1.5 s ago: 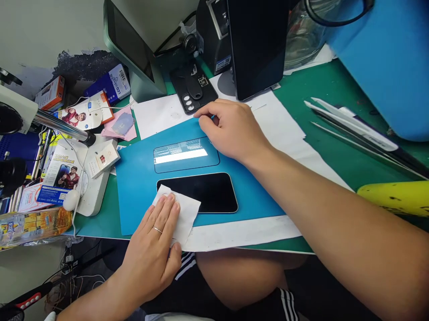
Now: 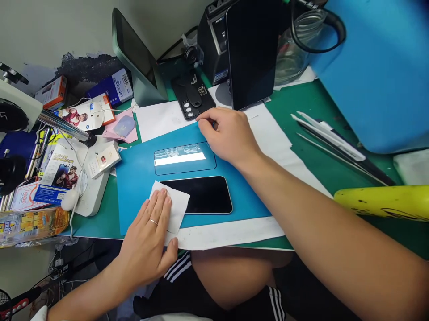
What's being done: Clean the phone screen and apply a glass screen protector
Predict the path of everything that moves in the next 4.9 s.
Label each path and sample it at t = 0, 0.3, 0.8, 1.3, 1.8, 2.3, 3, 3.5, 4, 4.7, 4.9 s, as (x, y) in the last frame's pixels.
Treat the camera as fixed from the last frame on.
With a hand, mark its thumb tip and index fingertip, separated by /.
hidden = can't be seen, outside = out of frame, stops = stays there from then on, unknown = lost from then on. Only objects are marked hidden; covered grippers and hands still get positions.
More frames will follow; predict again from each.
white cleaning wipe: (169, 207) (192, 191) (188, 185) (188, 192) (171, 194) (170, 193) (191, 189) (194, 192) (187, 198) stops
yellow squeeze bottle with needle tip: (389, 202) (389, 202) (389, 202) (389, 202) (389, 202) (389, 202) (389, 202) (389, 202) (290, 223) (221, 210) (221, 211)
left hand: (173, 236)/(174, 199) (199, 229)/(203, 184) (176, 204)/(196, 198) (176, 199)/(194, 192) (132, 165)/(131, 165) (132, 152)/(135, 168) (162, 181)/(160, 183) (183, 217)/(199, 209) (182, 215)/(188, 187) (182, 209)/(194, 185) (182, 211)/(193, 187)
right hand: (203, 122)/(194, 126) (200, 120)/(193, 128) (188, 117)/(193, 122) (185, 120)/(191, 119) (155, 237)/(160, 187) (143, 240)/(163, 185) (154, 227)/(178, 180) (376, 219)/outside (274, 219)/(286, 198) (224, 213)/(203, 190) (221, 212)/(208, 196)

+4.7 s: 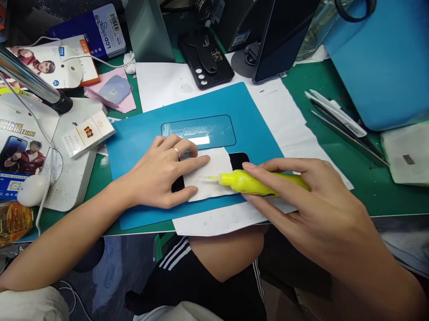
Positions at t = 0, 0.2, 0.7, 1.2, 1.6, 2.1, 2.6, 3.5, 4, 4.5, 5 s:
yellow squeeze bottle with needle tip: (268, 183) (266, 185) (270, 183) (286, 185) (301, 186) (308, 189) (274, 190) (318, 189) (293, 184) (271, 185) (257, 181)
right hand: (254, 189)/(240, 161) (252, 188)/(243, 169) (252, 186)/(244, 167) (269, 186)/(266, 156) (278, 189)/(291, 158) (287, 192)/(306, 163) (258, 193)/(249, 162) (287, 192)/(307, 160) (273, 187)/(281, 155) (256, 187)/(248, 167) (243, 185)/(237, 168)

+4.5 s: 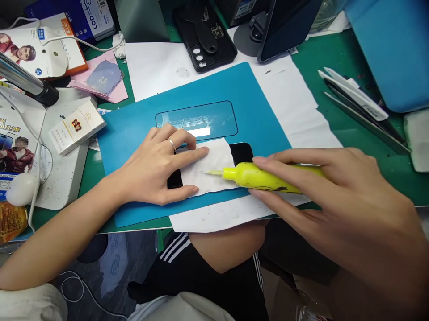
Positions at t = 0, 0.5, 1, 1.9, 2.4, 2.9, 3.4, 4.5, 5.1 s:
white cleaning wipe: (207, 167) (205, 167) (206, 168) (208, 166) (205, 168) (205, 168) (183, 170) (220, 162) (221, 154)
yellow squeeze bottle with needle tip: (275, 178) (259, 174) (257, 162) (306, 163) (399, 131) (409, 134) stops
left hand: (200, 192)/(210, 153) (199, 192)/(210, 153) (198, 187)/(210, 146) (198, 190)/(208, 151) (159, 146)/(177, 140) (147, 136)/(149, 125) (145, 133)/(148, 126) (145, 126)/(151, 128) (147, 126)/(151, 129)
right hand: (257, 180)/(248, 158) (243, 179)/(236, 160) (240, 170)/(232, 142) (276, 171)/(295, 131) (335, 146)/outside unknown

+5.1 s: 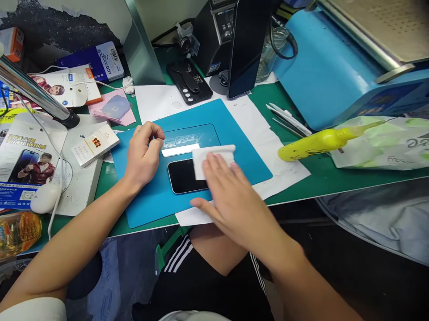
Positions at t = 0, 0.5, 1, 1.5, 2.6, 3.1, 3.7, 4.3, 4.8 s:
white cleaning wipe: (213, 161) (217, 169) (207, 171) (196, 169) (188, 167) (182, 169) (179, 175) (178, 164) (216, 157)
left hand: (157, 142)/(162, 143) (157, 143)/(162, 144) (157, 142)/(162, 144) (157, 141)/(161, 142) (160, 139)/(161, 142) (160, 140)/(162, 142) (163, 139)/(164, 145) (162, 136)/(164, 147) (164, 135)/(165, 147)
right hand: (187, 202)/(199, 162) (210, 198)/(210, 171) (216, 177)/(201, 174) (185, 210)/(188, 176) (165, 220)/(178, 167) (164, 225)/(173, 172) (163, 238)/(170, 178) (154, 221)/(167, 166) (196, 204)/(204, 162)

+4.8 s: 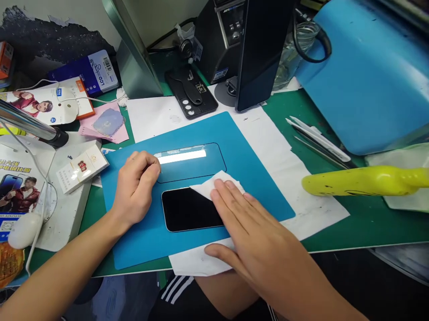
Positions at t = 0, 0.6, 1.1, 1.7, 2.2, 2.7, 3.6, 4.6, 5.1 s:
white cleaning wipe: (220, 187) (215, 182) (207, 185) (208, 186) (199, 184) (199, 187) (193, 188) (196, 197) (192, 203)
left hand: (155, 165)/(158, 178) (156, 166)/(159, 180) (156, 166)/(158, 182) (157, 168)/(160, 184) (155, 171)/(159, 187) (151, 171)/(156, 188) (154, 172)/(158, 188) (158, 177)/(158, 194) (159, 178)/(158, 196)
right hand: (194, 250)/(205, 193) (201, 231)/(205, 190) (215, 225)/(199, 193) (216, 214)/(203, 211) (207, 204)/(196, 205) (207, 200)/(193, 197) (200, 206)/(187, 201) (201, 207)/(190, 208) (198, 221)/(184, 219)

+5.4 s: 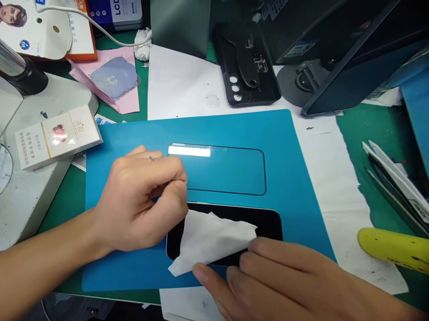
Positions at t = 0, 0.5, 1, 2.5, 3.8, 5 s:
white cleaning wipe: (209, 239) (215, 213) (197, 214) (231, 215) (264, 268) (259, 270)
left hand: (175, 179)/(168, 209) (175, 177)/(169, 207) (175, 177)/(171, 207) (175, 169)/(177, 186) (236, 281)/(216, 242) (206, 253)/(180, 281)
right hand: (228, 284)/(199, 279) (216, 272)/(199, 243) (200, 305)/(178, 245) (171, 308)/(209, 215) (267, 302)/(254, 226) (279, 277)/(273, 225)

